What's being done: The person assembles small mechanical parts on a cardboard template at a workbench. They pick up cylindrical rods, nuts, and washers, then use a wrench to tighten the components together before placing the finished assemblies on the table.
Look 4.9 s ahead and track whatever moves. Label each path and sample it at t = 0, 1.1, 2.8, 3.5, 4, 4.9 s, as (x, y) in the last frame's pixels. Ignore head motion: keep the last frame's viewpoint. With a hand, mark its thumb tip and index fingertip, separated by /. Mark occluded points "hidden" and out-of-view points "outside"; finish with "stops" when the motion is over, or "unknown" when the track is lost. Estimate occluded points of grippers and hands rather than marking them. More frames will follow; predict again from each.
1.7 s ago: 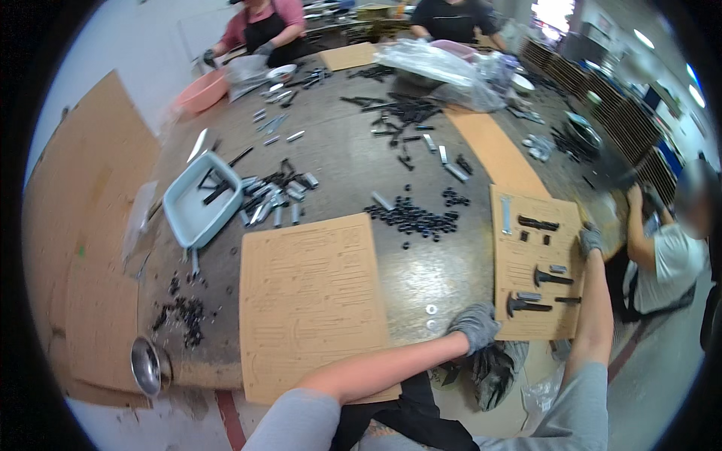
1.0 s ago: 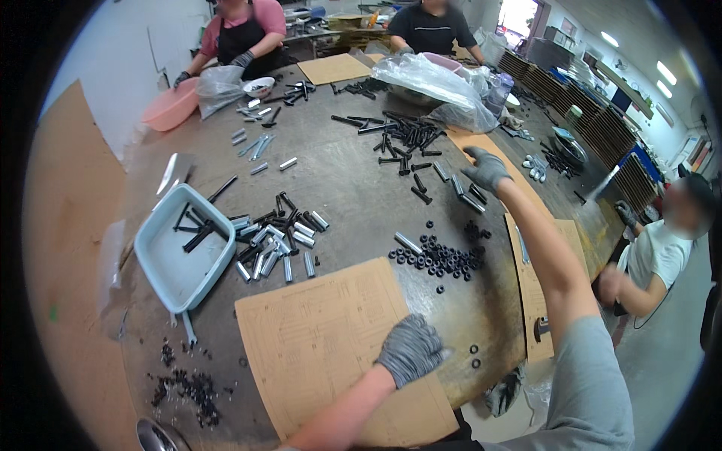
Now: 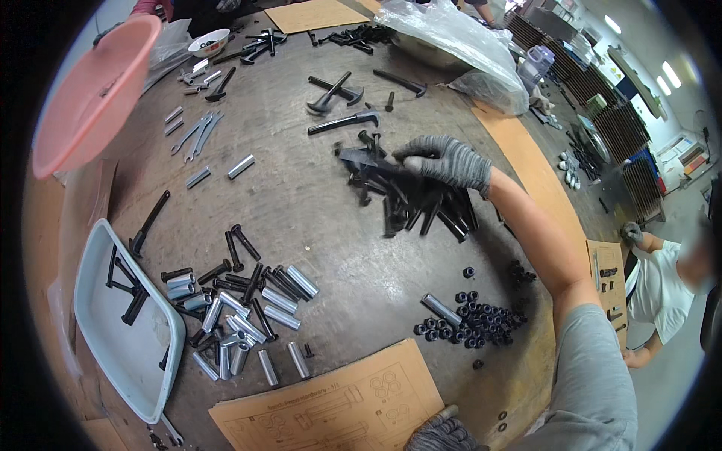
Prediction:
printed cardboard template: (333, 412) (333, 412) (333, 412) (356, 416) (349, 424) (356, 431)
bunch of black bolts: (415, 192) (372, 254) (385, 248) stops
left hand: outside/(469, 450) (477, 441)/(461, 437) (489, 412)/(471, 401) outside/(253, 439) outside outside
right hand: (407, 165)/(403, 156) (359, 224)/(357, 207) (416, 445)/(417, 429) (476, 443)/(485, 413) (448, 257)/(438, 243) (351, 400)/(348, 381)

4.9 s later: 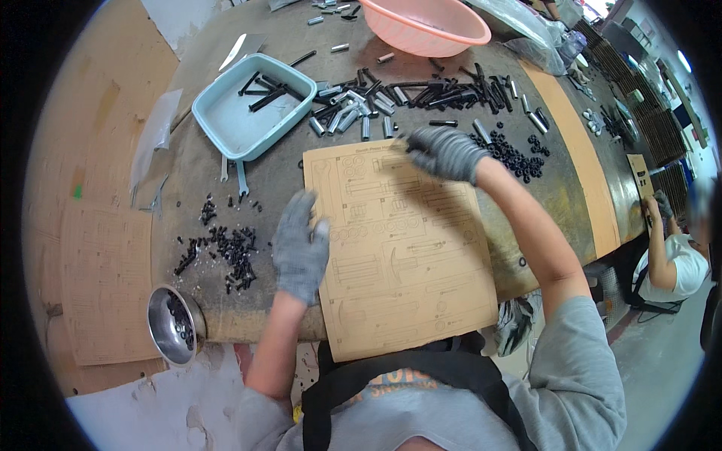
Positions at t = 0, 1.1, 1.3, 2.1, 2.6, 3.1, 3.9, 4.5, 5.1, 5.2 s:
pair of black hex bolts: (411, 144) (368, 190) (359, 191) stops
second pair of black hex bolts: hidden (439, 125) (428, 108) (440, 182) (412, 184) (399, 182) stops
handful of small black screws: hidden hidden hidden hidden hidden hidden (243, 256) (313, 246) (396, 233) (396, 233)
left hand: (325, 227)/(310, 197) (358, 183)/(353, 171) (347, 122)/(346, 109) (363, 110)/(355, 106) (391, 199)/(383, 180) (364, 198)/(359, 184) (263, 254)/(241, 238) (255, 236)/(254, 229) (369, 231)/(366, 218) (376, 229)/(370, 216)
right hand: (413, 153)/(414, 144) (450, 129)/(447, 120) (439, 122)/(438, 112) (445, 181)/(444, 173) (429, 179)/(427, 174) (407, 187)/(406, 176) (446, 172)/(443, 151) (469, 183)/(466, 175) (421, 221)/(420, 212) (418, 216)/(418, 207)

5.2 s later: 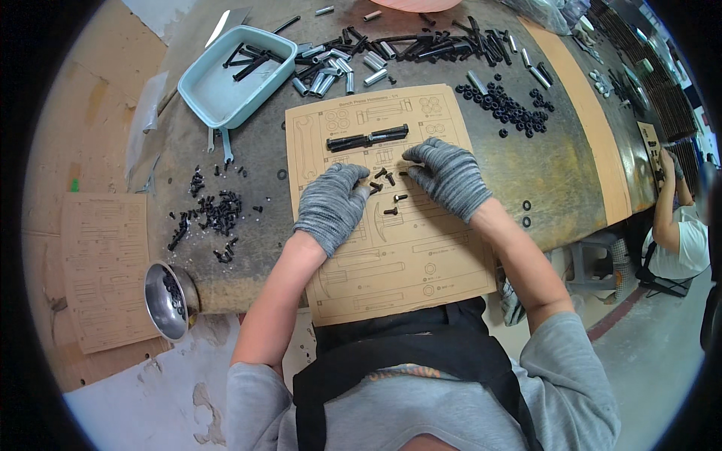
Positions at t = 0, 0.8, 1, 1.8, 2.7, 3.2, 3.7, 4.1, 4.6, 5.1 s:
handful of small black screws: (387, 188) (385, 182) (383, 184) (392, 173) (386, 156) stops
group of small black screws: hidden hidden hidden hidden hidden hidden (378, 198) (346, 162) (350, 166) (344, 164)
left hand: (364, 185)/(359, 172) (358, 186)/(362, 174) (356, 194)/(353, 185) (384, 183)/(373, 180) (386, 169)/(381, 147) (385, 168)/(382, 151) (371, 204)/(364, 191) (340, 175)/(332, 168) (241, 244)/(235, 236) (306, 190)/(297, 182)
right hand: (410, 171)/(410, 161) (401, 169)/(394, 159) (393, 177)/(393, 171) (403, 172)/(407, 168) (399, 153)/(399, 148) (400, 157)/(397, 147) (405, 203)/(400, 195) (354, 157)/(359, 151) (403, 217)/(406, 208) (360, 159)/(353, 151)

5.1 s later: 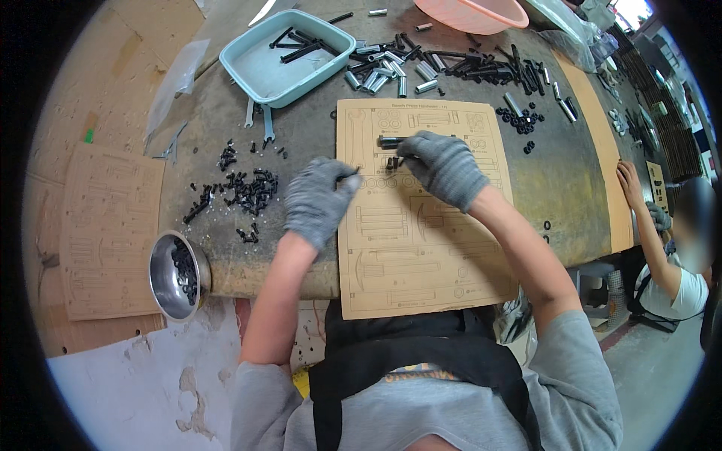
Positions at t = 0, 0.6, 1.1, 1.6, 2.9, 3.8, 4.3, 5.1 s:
flat silver wrench: (267, 124) (267, 124) (267, 124) (267, 124) (248, 132) (362, 163) (362, 139) (359, 140)
left hand: (353, 182)/(343, 173) (390, 179)/(384, 157) (376, 181)/(368, 167) (374, 171)/(363, 169) (250, 135)/(252, 138) (358, 174)/(363, 166) (360, 173)/(347, 163) (365, 190)/(337, 164)
right hand: (411, 161)/(405, 152) (406, 165)/(403, 156) (410, 171)/(409, 166) (404, 185)/(414, 183) (278, 129)/(287, 126) (380, 134)/(376, 126) (364, 112)/(364, 112) (377, 102)/(378, 94)

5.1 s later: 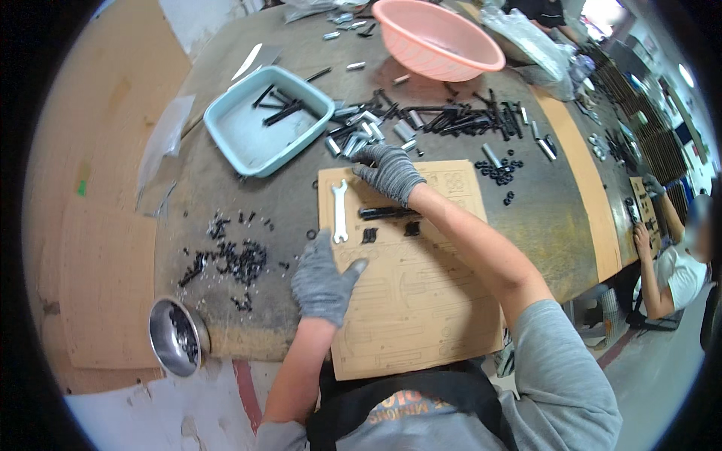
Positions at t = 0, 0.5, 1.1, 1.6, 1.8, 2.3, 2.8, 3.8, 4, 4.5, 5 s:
short silver sleeve: (359, 151) (418, 122) (434, 274) stops
black T-handle pin: hidden hidden hidden hidden (440, 110) (466, 114) (429, 301) (423, 296) (423, 296) (423, 295) (437, 291)
black T-handle pin: hidden hidden hidden hidden hidden (499, 188) (499, 323) (385, 337) stops
left hand: (350, 257)/(322, 233) (294, 259)/(283, 242) (295, 268)/(293, 262) (296, 272)/(296, 264) (295, 273)/(295, 266) (317, 257)/(314, 246) (413, 306)/(412, 296) (360, 347)/(363, 322) (352, 346)/(360, 320) (362, 345)/(356, 321) (379, 235)/(370, 223)
right hand: (358, 166)/(359, 157) (420, 143)/(420, 135) (437, 281)/(437, 272) (459, 127)/(453, 122) (441, 108)/(432, 97) (473, 136)/(468, 126) (511, 265)/(515, 243) (423, 328)/(427, 320) (422, 327)/(426, 319) (460, 298)/(464, 286) (507, 271)/(509, 261)

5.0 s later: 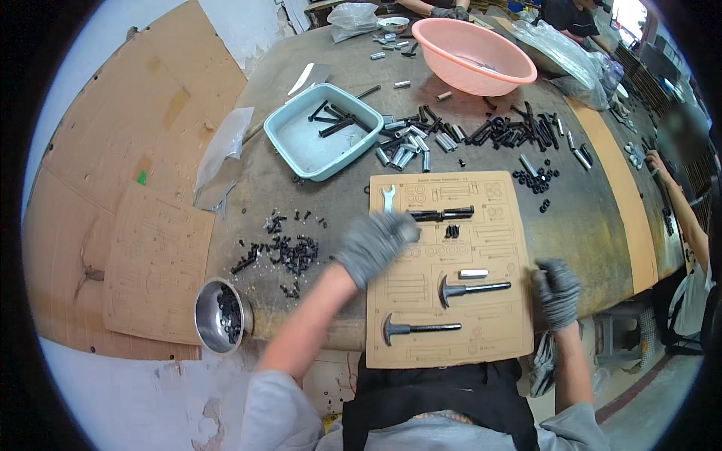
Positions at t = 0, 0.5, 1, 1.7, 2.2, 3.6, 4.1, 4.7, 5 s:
long silver sleeve: (528, 166) (528, 166) (521, 157) (416, 314) stops
long black hex bolt: (336, 127) (323, 132) (338, 132) (411, 287) (510, 311) (494, 316) stops
left hand: (417, 234)/(409, 225) (314, 143)/(306, 139) (321, 141)/(316, 141) (388, 292)/(387, 284) (497, 315)/(496, 304) (390, 342)/(385, 322) (351, 352)/(350, 343) (360, 357)/(363, 353) (364, 348)/(361, 336)
right hand: (539, 273)/(541, 263) (548, 250)/(548, 248) (519, 159)/(526, 155) (447, 300)/(447, 296) (512, 302)/(507, 288) (446, 328)/(450, 322) (512, 210)/(511, 203) (505, 172)/(506, 168) (532, 201)/(530, 192)

